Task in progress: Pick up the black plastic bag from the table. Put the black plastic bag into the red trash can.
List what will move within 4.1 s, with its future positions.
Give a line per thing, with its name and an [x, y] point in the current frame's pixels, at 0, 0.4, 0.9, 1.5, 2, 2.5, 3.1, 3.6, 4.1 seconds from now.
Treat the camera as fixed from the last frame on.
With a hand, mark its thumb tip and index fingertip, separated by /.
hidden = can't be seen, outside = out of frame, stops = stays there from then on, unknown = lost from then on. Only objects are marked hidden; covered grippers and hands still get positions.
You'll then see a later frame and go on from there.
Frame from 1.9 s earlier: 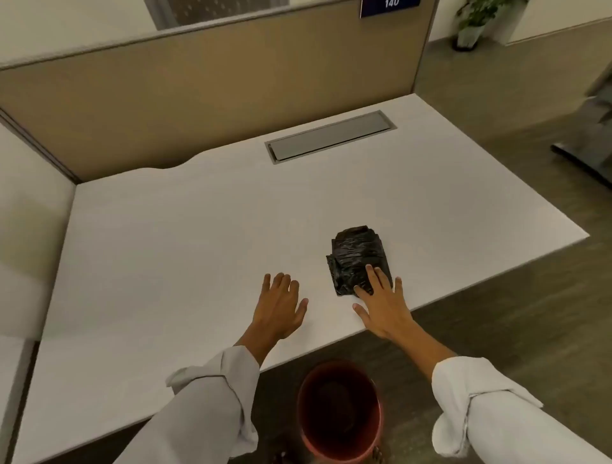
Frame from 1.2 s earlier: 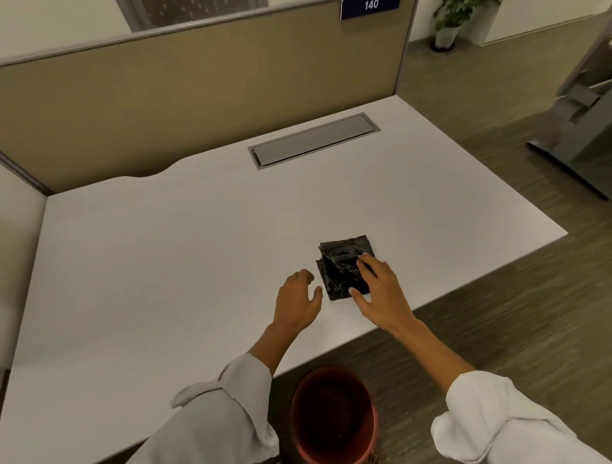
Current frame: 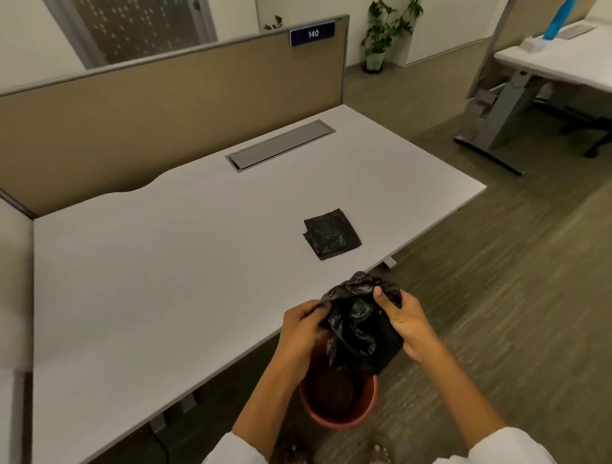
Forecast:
black plastic bag: [361, 321] [373, 342] [385, 346] [370, 354] [355, 361] [349, 362] [354, 360] [348, 372] [343, 373]
left hand: [327, 308]/[340, 306] [345, 331]/[347, 325] [358, 335]/[356, 330] [318, 334]/[315, 347] [321, 353]/[320, 336] [315, 373]/[315, 324] [325, 379]/[331, 370] [337, 375]/[325, 348] [310, 378]/[310, 352]
right hand: [373, 288]/[368, 290] [406, 297]/[404, 304] [403, 337]/[399, 333] [410, 341]/[422, 346] [390, 334]/[394, 331] [379, 341]/[384, 335] [378, 344]/[385, 322] [376, 351]/[369, 318] [371, 376]/[361, 343]

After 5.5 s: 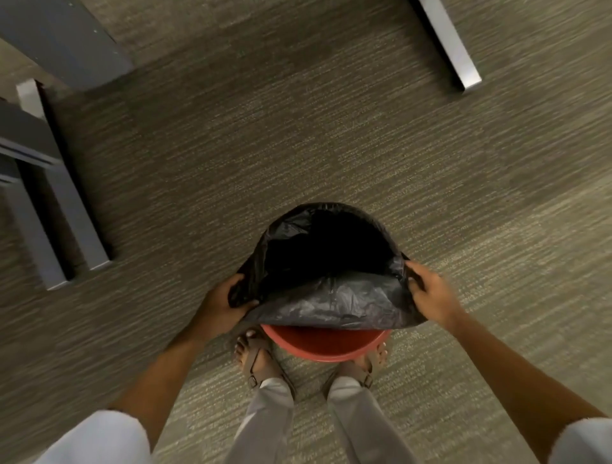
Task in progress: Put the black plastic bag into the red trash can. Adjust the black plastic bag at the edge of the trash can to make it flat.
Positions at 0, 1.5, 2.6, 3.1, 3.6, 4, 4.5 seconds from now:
left hand: [259, 307]/[256, 284] [268, 309]/[266, 302] [243, 284]/[256, 280] [248, 277]/[265, 281] [301, 364]/[295, 353] [289, 343]/[290, 329] [256, 311]/[268, 309]
right hand: [413, 283]/[401, 265] [374, 322]/[392, 313] [404, 310]/[392, 301] [407, 290]/[385, 293] [348, 365]/[353, 363] [353, 353]/[355, 339] [394, 326]/[374, 325]

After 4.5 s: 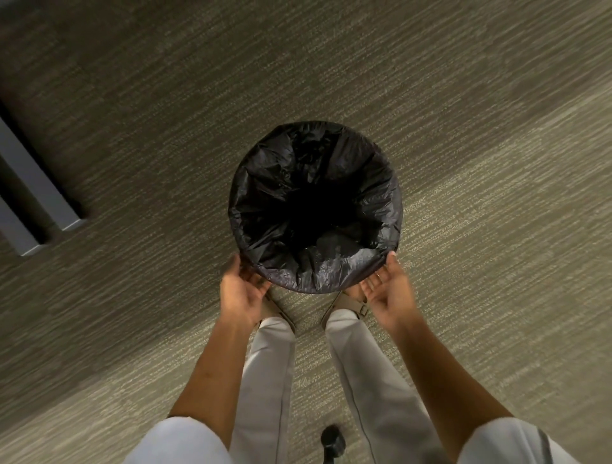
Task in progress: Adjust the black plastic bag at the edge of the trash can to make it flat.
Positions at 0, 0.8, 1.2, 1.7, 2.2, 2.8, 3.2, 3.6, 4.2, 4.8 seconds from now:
left hand: [242, 253]/[255, 250] [222, 242]/[250, 241] [237, 233]/[252, 231] [239, 244]/[248, 236] [223, 169]/[232, 179] [257, 146]/[263, 166] [255, 149]/[260, 166] [256, 147]/[259, 165] [234, 197]/[246, 204] [226, 200]/[244, 212]
right hand: [388, 255]/[367, 256] [394, 244]/[374, 237] [387, 247]/[376, 242] [410, 236]/[387, 236] [403, 222]/[378, 224] [394, 176]/[389, 201] [384, 179]/[388, 196] [388, 180]/[377, 188] [392, 175]/[378, 187] [385, 234]/[386, 228]

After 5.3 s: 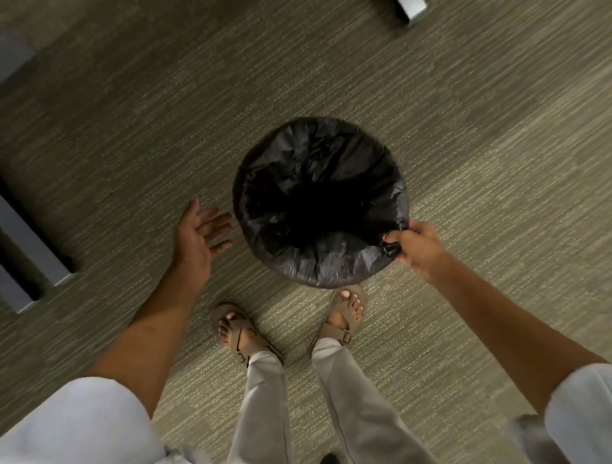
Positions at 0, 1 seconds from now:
black plastic bag: [320, 202] [410, 52]
red trash can: [320, 204] [409, 57]
left hand: [197, 200]/[224, 208] [243, 157]/[262, 173]
right hand: [385, 240]/[388, 231] [411, 124]/[416, 124]

